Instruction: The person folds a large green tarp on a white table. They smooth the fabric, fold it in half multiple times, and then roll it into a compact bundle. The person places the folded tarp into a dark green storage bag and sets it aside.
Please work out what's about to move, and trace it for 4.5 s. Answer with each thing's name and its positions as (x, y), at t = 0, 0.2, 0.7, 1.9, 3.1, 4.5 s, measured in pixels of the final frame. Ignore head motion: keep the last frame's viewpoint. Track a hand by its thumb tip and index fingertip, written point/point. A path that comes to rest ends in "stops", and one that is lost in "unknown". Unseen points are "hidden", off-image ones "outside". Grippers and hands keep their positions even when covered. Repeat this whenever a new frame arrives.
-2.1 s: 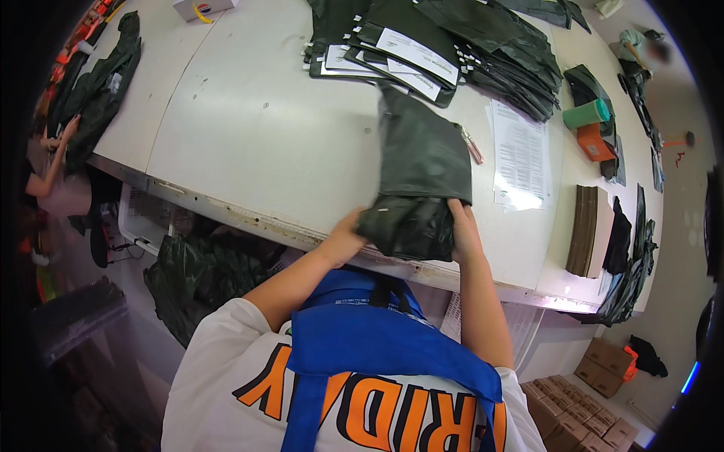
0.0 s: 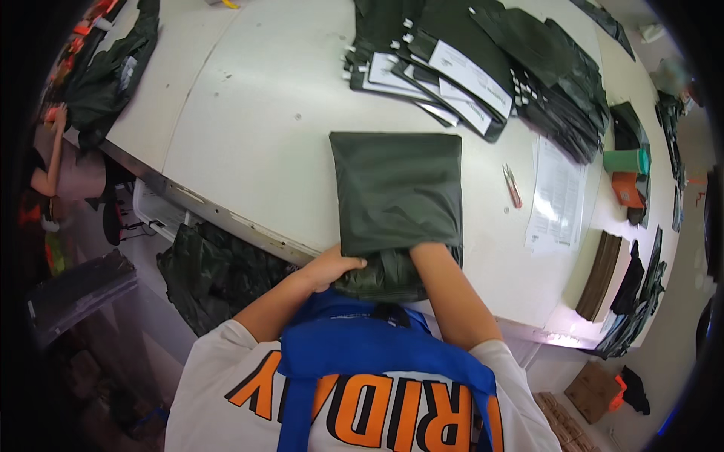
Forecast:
dark green storage bag: (398, 190) (399, 194) (398, 195) (452, 271) (459, 288) (460, 298)
folded green tarp: (385, 275) (379, 278) (362, 278) (400, 222) (418, 260) (426, 270)
left hand: (366, 265)/(372, 248) (366, 266)/(369, 247) (357, 262)/(361, 229) (399, 225)/(380, 203) (426, 263)/(417, 236) (421, 249)/(421, 246)
right hand: (381, 202)/(389, 181) (367, 204)/(376, 183) (387, 291)/(388, 263) (447, 209)/(465, 186) (447, 235)/(454, 207) (480, 272)/(470, 229)

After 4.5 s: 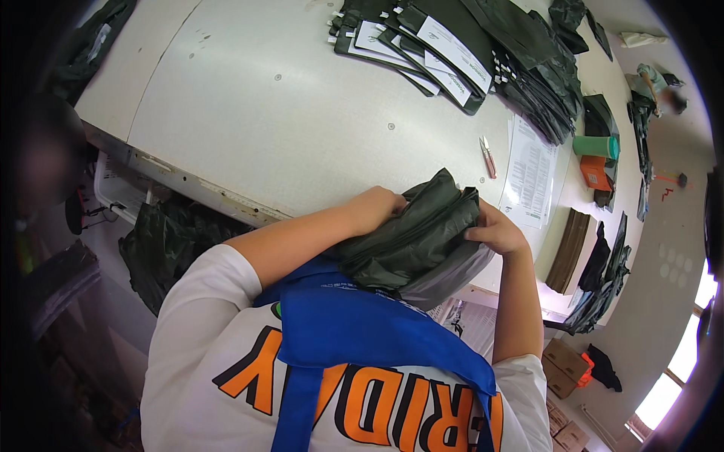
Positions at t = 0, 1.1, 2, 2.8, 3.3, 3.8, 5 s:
dark green storage bag: (443, 262) (423, 257) (419, 253) (421, 231) (448, 207) (440, 198) (428, 208)
folded green tarp: (407, 235) (405, 235) (392, 242) (382, 229) (402, 189) (395, 197) (395, 184)
left hand: (400, 215)/(399, 213) (417, 174)/(420, 170) (410, 180)/(411, 176) (351, 187)/(359, 174) (391, 178)/(394, 169) (382, 196)/(380, 190) (359, 228)/(354, 219)
right hand: (467, 234)/(452, 194) (448, 219)/(442, 196) (424, 194)/(431, 193) (432, 189)/(437, 178) (385, 235)/(401, 199) (388, 222)/(395, 185) (360, 231)/(362, 225)

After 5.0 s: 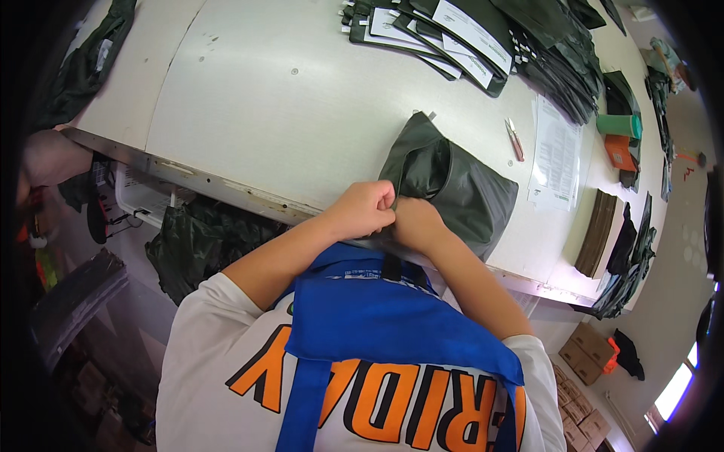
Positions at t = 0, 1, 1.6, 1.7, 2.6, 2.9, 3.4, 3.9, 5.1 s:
dark green storage bag: (458, 194) (448, 193) (451, 201) (450, 201) (457, 211) (458, 208) (453, 197) (443, 201) (432, 203)
left hand: (389, 218)/(384, 209) (395, 156)/(389, 146) (410, 172)/(403, 167) (416, 177)/(410, 172) (445, 190)/(439, 184) (442, 188)/(436, 181) (404, 235)/(404, 229) (396, 254)/(389, 253) (424, 182)/(424, 143)
right hand: (390, 220)/(392, 214) (402, 201)/(405, 169) (416, 205)/(439, 166) (410, 216)/(435, 175) (416, 265)/(413, 260) (424, 253)/(425, 248) (416, 234)/(421, 231) (456, 172)/(461, 170) (448, 195)/(480, 172)

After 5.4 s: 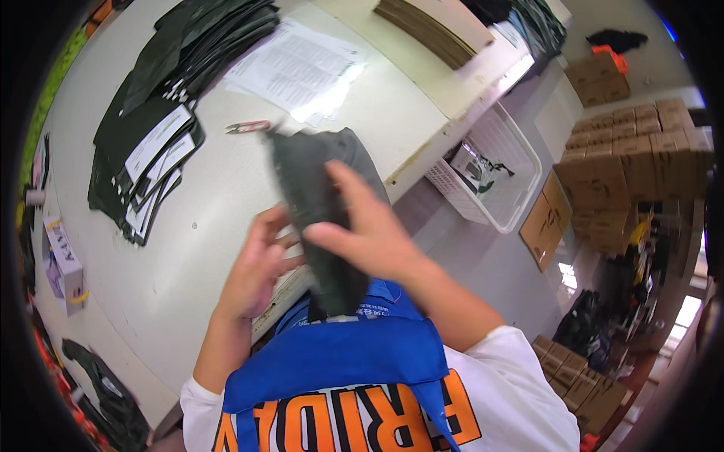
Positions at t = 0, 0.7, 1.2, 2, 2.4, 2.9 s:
dark green storage bag: (326, 209) (526, 164) hidden hidden hidden hidden
large loose green tarp: hidden hidden (269, 396) (263, 420) (257, 387) (223, 449)
left hand: (280, 248)/(291, 208) (417, 246)/(414, 217) (310, 333)/(300, 327) (246, 394)/(240, 393) (296, 401)/(272, 422) (235, 427)/(220, 425)
right hand: (309, 237)/(336, 164) (563, 194)/(571, 194) (410, 244)/(405, 232) (276, 327)/(287, 319) (236, 336)/(244, 319) outside

